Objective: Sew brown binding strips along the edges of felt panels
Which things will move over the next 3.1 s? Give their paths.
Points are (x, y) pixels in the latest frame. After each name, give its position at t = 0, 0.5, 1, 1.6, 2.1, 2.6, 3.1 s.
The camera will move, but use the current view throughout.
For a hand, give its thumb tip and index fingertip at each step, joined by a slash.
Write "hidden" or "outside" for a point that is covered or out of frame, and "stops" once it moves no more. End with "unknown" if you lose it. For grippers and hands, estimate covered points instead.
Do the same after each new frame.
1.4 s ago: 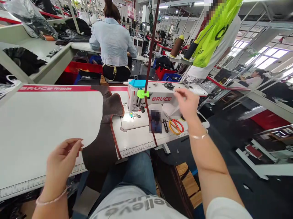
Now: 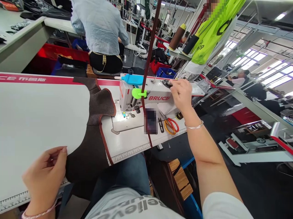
left hand: (64, 152)/(63, 149) (64, 151)/(63, 150) (66, 150)/(65, 149) (104, 125)/(106, 121) (185, 88)/(184, 94) (184, 83)/(183, 92) (169, 85)/(167, 87)
right hand: (172, 86)/(171, 81) (181, 77)/(181, 79) (176, 72)/(181, 80) (188, 76)/(186, 80) (194, 105)/(188, 104) (171, 130)/(166, 133) (166, 122)/(163, 120)

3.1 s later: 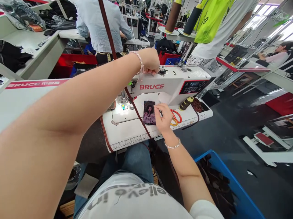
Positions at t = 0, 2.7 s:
left hand: (159, 70)/(156, 73) (171, 62)/(170, 53)
right hand: (157, 110)/(153, 108) (166, 114)/(164, 113)

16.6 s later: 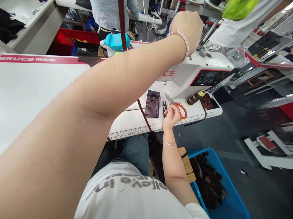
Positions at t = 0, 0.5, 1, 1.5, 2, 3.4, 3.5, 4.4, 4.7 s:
dark felt panel with brown binding: (91, 60) (91, 60) (91, 60) (91, 60) (91, 60) (97, 102) (97, 103) (98, 102) (98, 100)
right hand: (171, 108)/(169, 107) (171, 108)/(168, 107) (170, 107)/(168, 107) (171, 106)/(169, 106) (186, 54)/(177, 38) (108, 148)/(107, 141) (108, 147)/(107, 144) (109, 151)/(108, 150) (114, 156)/(112, 150)

